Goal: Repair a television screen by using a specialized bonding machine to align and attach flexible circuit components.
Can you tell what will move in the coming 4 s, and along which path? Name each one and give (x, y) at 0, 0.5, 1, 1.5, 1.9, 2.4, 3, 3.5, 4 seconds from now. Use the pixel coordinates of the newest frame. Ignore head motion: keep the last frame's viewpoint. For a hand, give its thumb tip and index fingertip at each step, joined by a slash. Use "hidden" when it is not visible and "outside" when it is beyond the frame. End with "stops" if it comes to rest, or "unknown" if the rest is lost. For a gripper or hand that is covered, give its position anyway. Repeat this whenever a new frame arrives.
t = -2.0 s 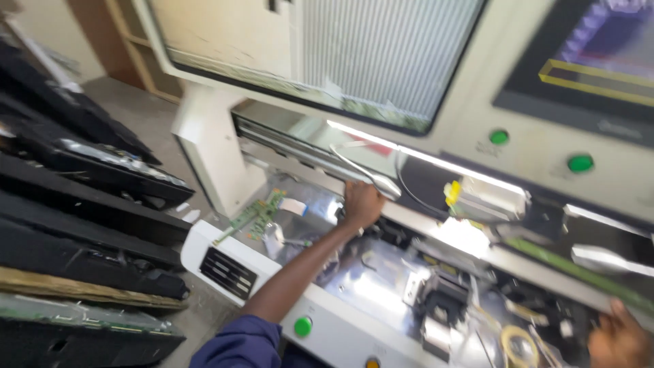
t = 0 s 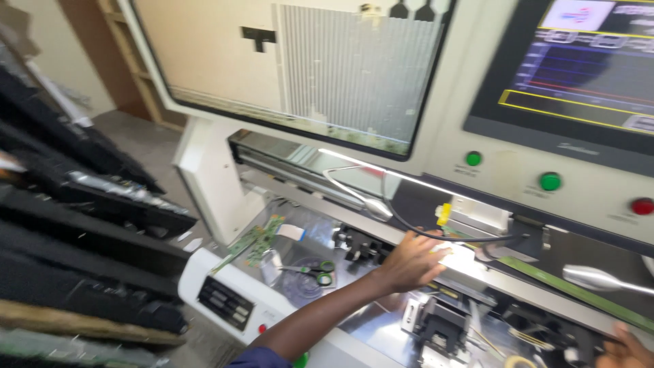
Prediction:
black LCD panel with green circuit strip: (552, 251) (557, 267) (552, 261) (540, 265) (548, 261) (546, 258) (547, 256) (543, 255) (540, 256)
left hand: (439, 268)/(445, 251) (377, 227)/(368, 239) (373, 228)/(363, 234) (372, 228)/(363, 234) (377, 227)/(369, 232) (375, 227)/(366, 233) (372, 227)/(365, 233) stops
right hand: (618, 323)/(615, 328) (640, 339)/(652, 364) (631, 333)/(639, 347) (626, 332)/(630, 345) (631, 331)/(637, 348) (630, 329)/(643, 355) (629, 329)/(637, 347) stops

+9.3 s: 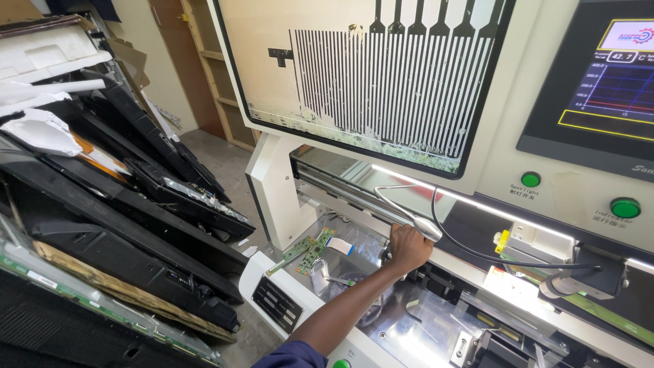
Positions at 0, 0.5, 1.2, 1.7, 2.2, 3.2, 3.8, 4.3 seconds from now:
black LCD panel with green circuit strip: (613, 274) (612, 275) (627, 290) (645, 312) (645, 307) (648, 307) (646, 308) (642, 311)
left hand: (423, 239)/(423, 246) (422, 240)/(422, 246) (428, 240)/(429, 239) (427, 242)/(411, 255) (427, 243)/(416, 255) (429, 244)/(415, 255) (432, 240)/(429, 250) (431, 239)/(427, 245)

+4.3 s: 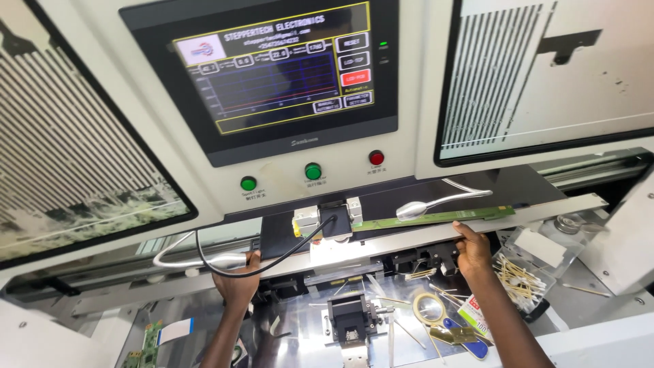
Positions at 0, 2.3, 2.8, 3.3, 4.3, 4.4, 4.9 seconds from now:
black LCD panel with green circuit strip: (388, 208) (372, 210) (372, 207) (370, 207) (392, 209) stops
left hand: (255, 253)/(256, 259) (247, 257)/(249, 257) (244, 259)/(248, 264) (243, 261)/(247, 263) (255, 262)/(252, 282) stops

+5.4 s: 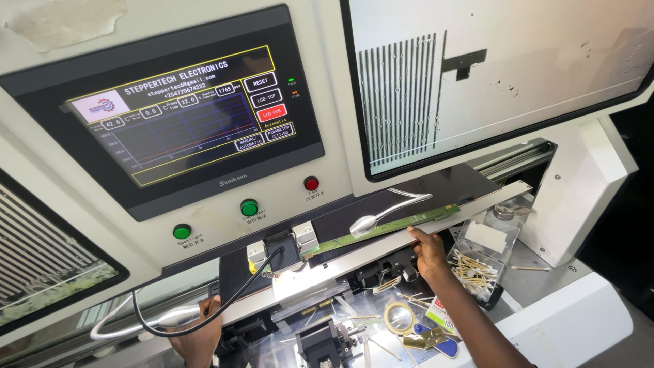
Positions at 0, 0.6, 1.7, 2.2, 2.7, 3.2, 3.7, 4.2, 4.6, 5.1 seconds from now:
black LCD panel with green circuit strip: (342, 224) (341, 223) (322, 230) (330, 228) (330, 223) (343, 222) (338, 221) stops
left hand: (215, 300)/(216, 314) (214, 298)/(214, 318) (195, 302)/(201, 312) (200, 303)/(205, 306) (207, 293)/(204, 307) (214, 295)/(215, 300) (208, 299)/(211, 304) stops

